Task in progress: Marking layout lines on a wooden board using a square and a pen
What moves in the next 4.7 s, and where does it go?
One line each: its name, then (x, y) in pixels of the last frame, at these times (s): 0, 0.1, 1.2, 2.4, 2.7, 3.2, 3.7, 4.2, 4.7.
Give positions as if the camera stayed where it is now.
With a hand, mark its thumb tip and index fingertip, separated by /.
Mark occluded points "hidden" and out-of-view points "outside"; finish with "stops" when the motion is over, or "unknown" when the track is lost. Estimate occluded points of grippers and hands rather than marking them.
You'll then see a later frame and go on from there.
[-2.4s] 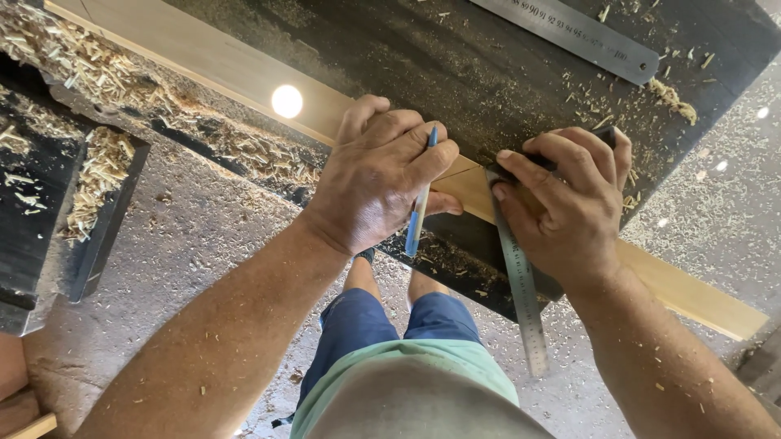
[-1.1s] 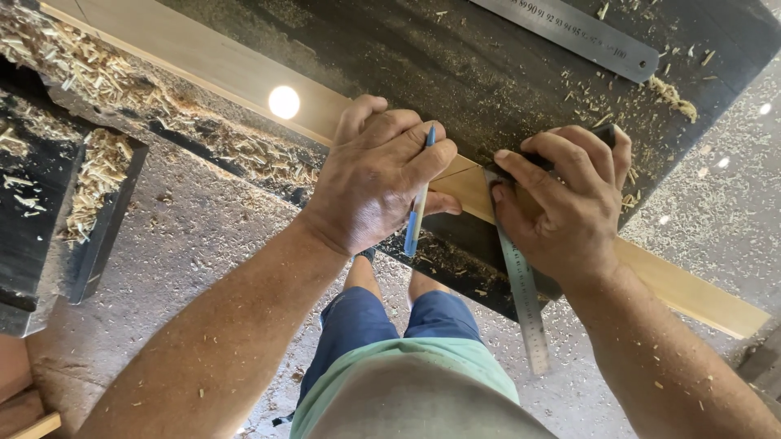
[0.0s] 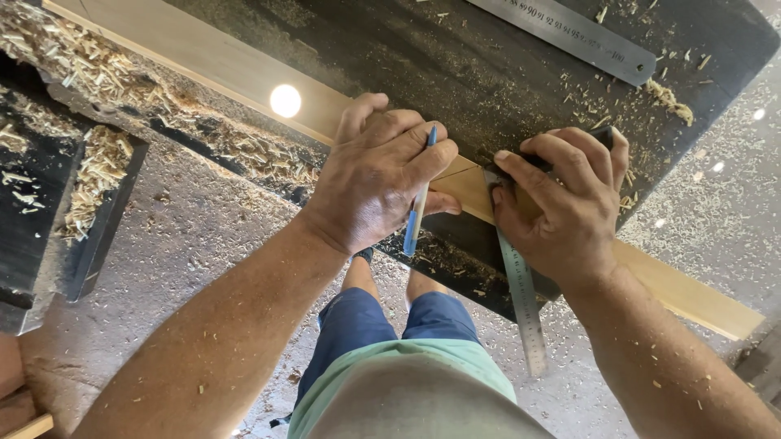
blue and white pen: (420, 195) (420, 195) (421, 194) (421, 196) (421, 194) (422, 195) (423, 196) (411, 238) (461, 197)
metal square with black handle: (515, 256) (515, 258) (513, 257) (514, 261) (517, 265) (517, 261) (519, 265) (523, 269) (526, 273)
left hand: (468, 201)/(450, 152) (468, 201)/(449, 151) (469, 200)/(449, 149) (465, 207)/(448, 148) (461, 198)/(452, 150) (463, 207)/(454, 151) (462, 207)/(456, 149) (469, 221)/(473, 214) (503, 212)/(493, 215)
right hand: (498, 178)/(502, 159) (499, 177)/(501, 160) (500, 181)/(504, 159) (502, 200)/(498, 157) stops

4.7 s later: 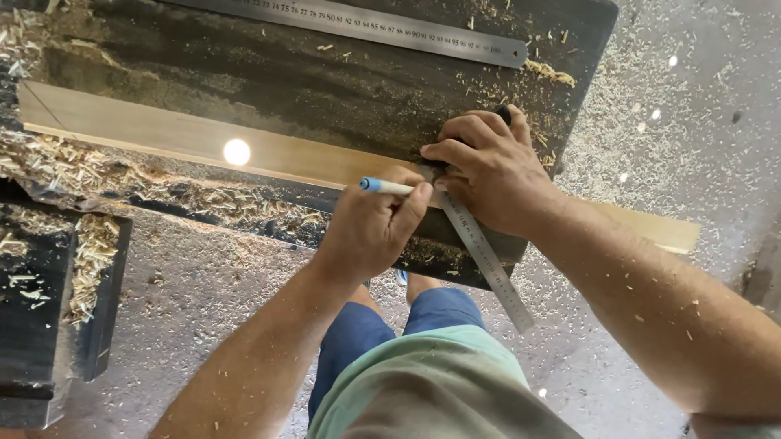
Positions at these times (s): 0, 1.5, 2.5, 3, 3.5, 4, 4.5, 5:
blue and white pen: (393, 188) (391, 172) (406, 197) (436, 236) (403, 234) (414, 223) (423, 224) (454, 328)
left hand: (426, 190)/(425, 196) (418, 172)/(413, 174) (432, 196)/(426, 193) (459, 241)/(457, 239) (434, 226)/(432, 217) (438, 217)/(437, 211) (446, 220)/(437, 220) (468, 332)/(465, 327)

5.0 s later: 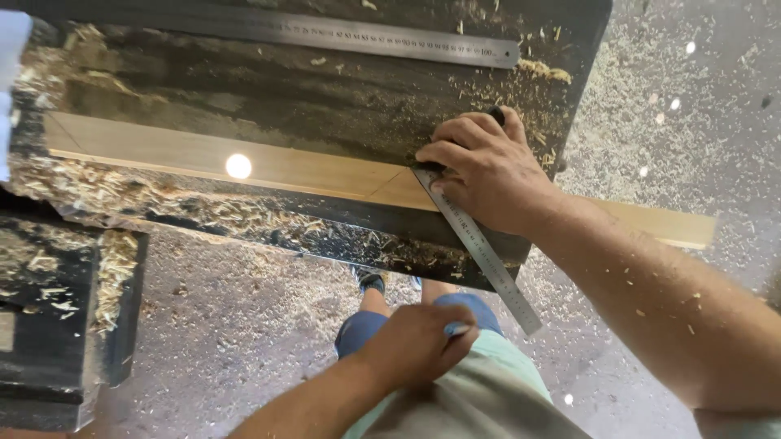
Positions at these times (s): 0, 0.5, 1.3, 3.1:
blue and white pen: (456, 329) (379, 357) (326, 279) (201, 323)
metal square with black handle: (469, 237) (450, 228) (573, 272) hidden
left hand: (471, 333)/(468, 328) (404, 352)/(411, 349) (355, 281)/(347, 250) (213, 335)/(217, 301)
right hand: (438, 187)/(420, 155) (459, 174)/(451, 159) (682, 297)/(667, 305) (552, 118)/(561, 97)

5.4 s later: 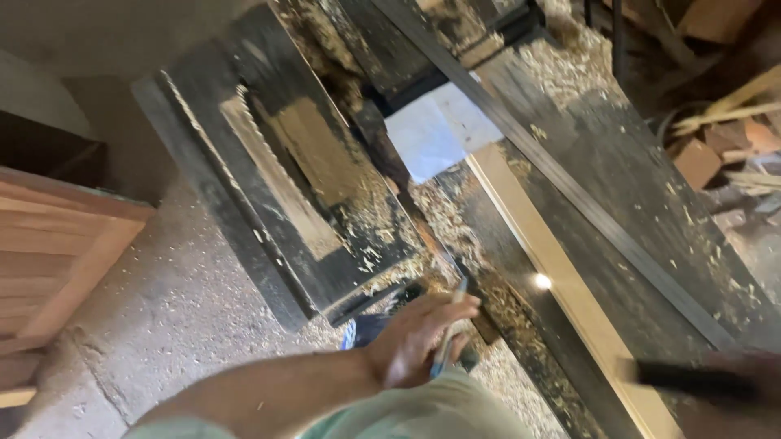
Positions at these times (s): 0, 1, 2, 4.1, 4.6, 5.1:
blue and white pen: (449, 327) (358, 320) (494, 341) (667, 357) (677, 375) outside
metal square with black handle: (689, 380) (386, 198) (361, 265) stops
long steel ruler: (525, 144) (525, 144) (489, 119) (606, 364) (655, 421) (630, 438)
left hand: (463, 338)/(473, 312) (376, 325)/(378, 300) (505, 354)/(517, 328) (680, 390)/(675, 352) (677, 405)/(700, 377) outside
right hand: (659, 324)/(674, 326) (399, 249)/(406, 219) (731, 359)/(760, 339) unknown

